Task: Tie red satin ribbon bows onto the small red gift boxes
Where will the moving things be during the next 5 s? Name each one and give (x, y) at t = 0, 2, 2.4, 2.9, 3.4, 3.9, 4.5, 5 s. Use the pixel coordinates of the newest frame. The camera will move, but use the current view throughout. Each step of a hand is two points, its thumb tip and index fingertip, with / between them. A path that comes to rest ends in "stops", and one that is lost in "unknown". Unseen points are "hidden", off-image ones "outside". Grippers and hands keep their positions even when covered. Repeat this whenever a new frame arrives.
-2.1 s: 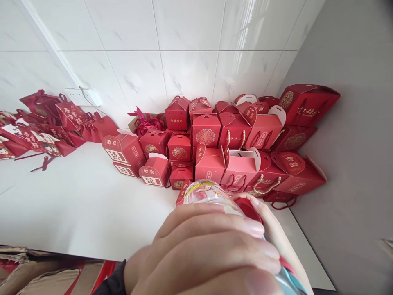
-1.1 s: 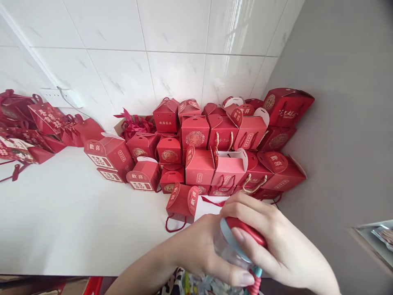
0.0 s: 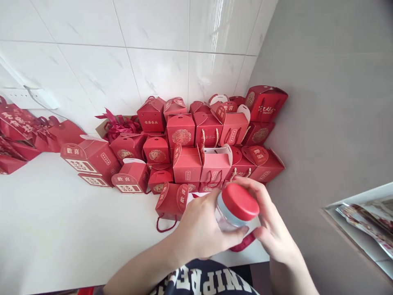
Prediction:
small red gift box with cord handle: (171, 202) (173, 202) (177, 201) (180, 200) (177, 200) (179, 204) (179, 201) (179, 200)
red satin ribbon: (243, 243) hidden (224, 237) (214, 225) (207, 228) (207, 231) (207, 228) (206, 226)
left hand: (252, 233)/(240, 204) (170, 208)/(167, 186) (175, 212)/(172, 190) (176, 209)/(175, 191) (172, 196)/(175, 192) (178, 199)/(181, 195) (177, 193)/(178, 200) (174, 194)/(179, 191)

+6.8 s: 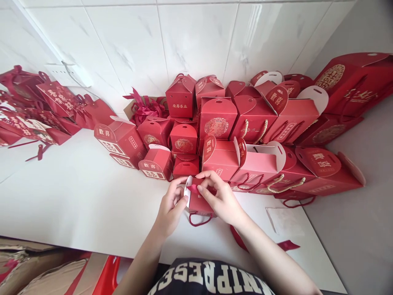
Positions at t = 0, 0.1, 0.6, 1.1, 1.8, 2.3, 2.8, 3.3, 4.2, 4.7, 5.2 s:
red satin ribbon: (237, 238) (237, 239) (236, 237) (235, 235) (234, 234) (209, 191) (199, 190) (192, 188) (213, 196) (223, 199) (224, 179)
left hand: (188, 194)/(189, 180) (188, 194)/(188, 180) (186, 195)/(188, 180) (186, 195)/(188, 180) (187, 194)/(189, 182) (183, 185)/(183, 196) (154, 175)/(156, 181) (120, 170)/(121, 176) (149, 161)/(150, 141) (224, 153)/(224, 149) (251, 148)/(235, 138)
right hand: (200, 186)/(197, 180) (199, 187)/(196, 180) (199, 187)/(196, 178) (200, 185)/(198, 177) (198, 187)/(195, 180) (215, 188)/(210, 185) (232, 194)/(221, 197) (241, 199)/(238, 193) (263, 169)/(257, 165) (259, 150)/(261, 148) (244, 149)/(235, 154)

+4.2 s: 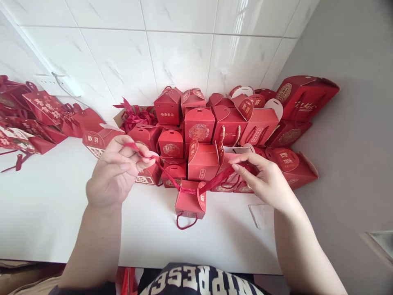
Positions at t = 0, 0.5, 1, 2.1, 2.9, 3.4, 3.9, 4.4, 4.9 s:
small red gift box with cord handle: (191, 200) (191, 200) (191, 200) (191, 200) (191, 200) (199, 207) stops
red satin ribbon: (192, 190) (195, 188) (196, 172) (198, 172) (199, 169) (204, 175) (214, 167) (211, 168) (213, 172)
left hand: (135, 161)/(137, 145) (195, 152)/(195, 149) (213, 146)/(202, 140) (202, 177)/(197, 170) (205, 152)/(201, 151) (210, 214)/(214, 202) (204, 201)/(207, 191) (205, 209)/(201, 198) (207, 212)/(205, 204)
right hand: (235, 166)/(232, 164) (221, 148)/(225, 147) (209, 148)/(205, 153) (206, 145)/(215, 161) (212, 141)/(212, 152) (214, 147)/(216, 160) (230, 131)/(231, 148) (228, 136)/(228, 151) (227, 140)/(231, 154)

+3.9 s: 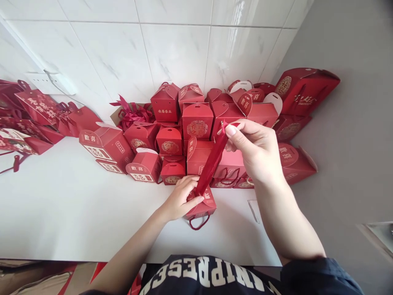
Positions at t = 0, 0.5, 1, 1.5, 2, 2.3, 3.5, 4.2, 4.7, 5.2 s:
red satin ribbon: (211, 164) (208, 165) (211, 169) (210, 166) (208, 168) (210, 167) (212, 180) (203, 185) (204, 193) (202, 185)
left hand: (203, 198)/(205, 188) (204, 206)/(200, 195) (206, 208)/(204, 201) (206, 206)/(201, 188) (208, 206)/(203, 191) (200, 193)/(203, 197) (200, 190)/(201, 198) (201, 193)/(202, 197) (202, 196)/(202, 197) (201, 193)/(201, 199)
right hand: (226, 126)/(228, 145) (225, 132)/(226, 148) (224, 136)/(228, 150) (225, 134)/(229, 149) (221, 139)/(224, 153) (223, 136)/(226, 150) (213, 194)/(215, 207) (209, 191)/(210, 194) (209, 198)/(217, 201) (200, 175)/(204, 190)

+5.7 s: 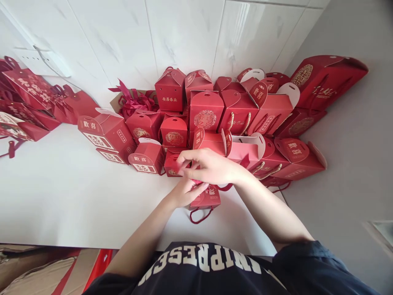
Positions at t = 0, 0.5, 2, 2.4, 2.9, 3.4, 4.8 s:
red satin ribbon: (206, 183) (207, 182) (207, 195) (204, 194) (206, 196) (204, 196) (209, 196)
left hand: (207, 184)/(210, 184) (206, 180)/(207, 192) (204, 190)/(207, 189) (203, 187)/(206, 188) (204, 189)/(207, 190) (203, 188)/(206, 191) (208, 192)/(210, 194)
right hand: (184, 170)/(185, 173) (216, 181)/(208, 178) (215, 182)/(209, 183) (211, 187)/(205, 186) (216, 189)/(212, 189) (214, 189)/(211, 186) (226, 194)/(234, 200)

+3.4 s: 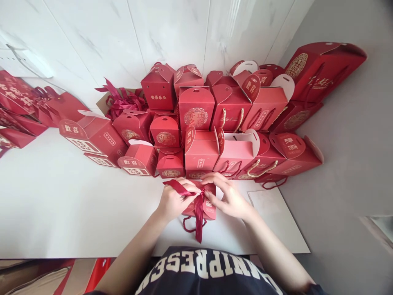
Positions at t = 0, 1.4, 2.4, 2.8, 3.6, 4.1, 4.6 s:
small red gift box with cord handle: (201, 203) (203, 205) (197, 200) (197, 197) (193, 199) (196, 199) (196, 196)
red satin ribbon: (198, 199) (203, 199) (198, 188) (195, 188) (194, 194) stops
left hand: (197, 191)/(200, 193) (202, 194)/(204, 197) (196, 188)/(199, 189) (187, 189)/(178, 201) (153, 191)/(152, 207) (187, 192)/(174, 207) (189, 190)/(176, 206)
right hand: (209, 191)/(205, 188) (220, 196)/(228, 202) (210, 191)/(214, 193) (206, 187)/(206, 186) (212, 185)/(215, 193) (206, 187)/(213, 194) (210, 195)/(220, 203)

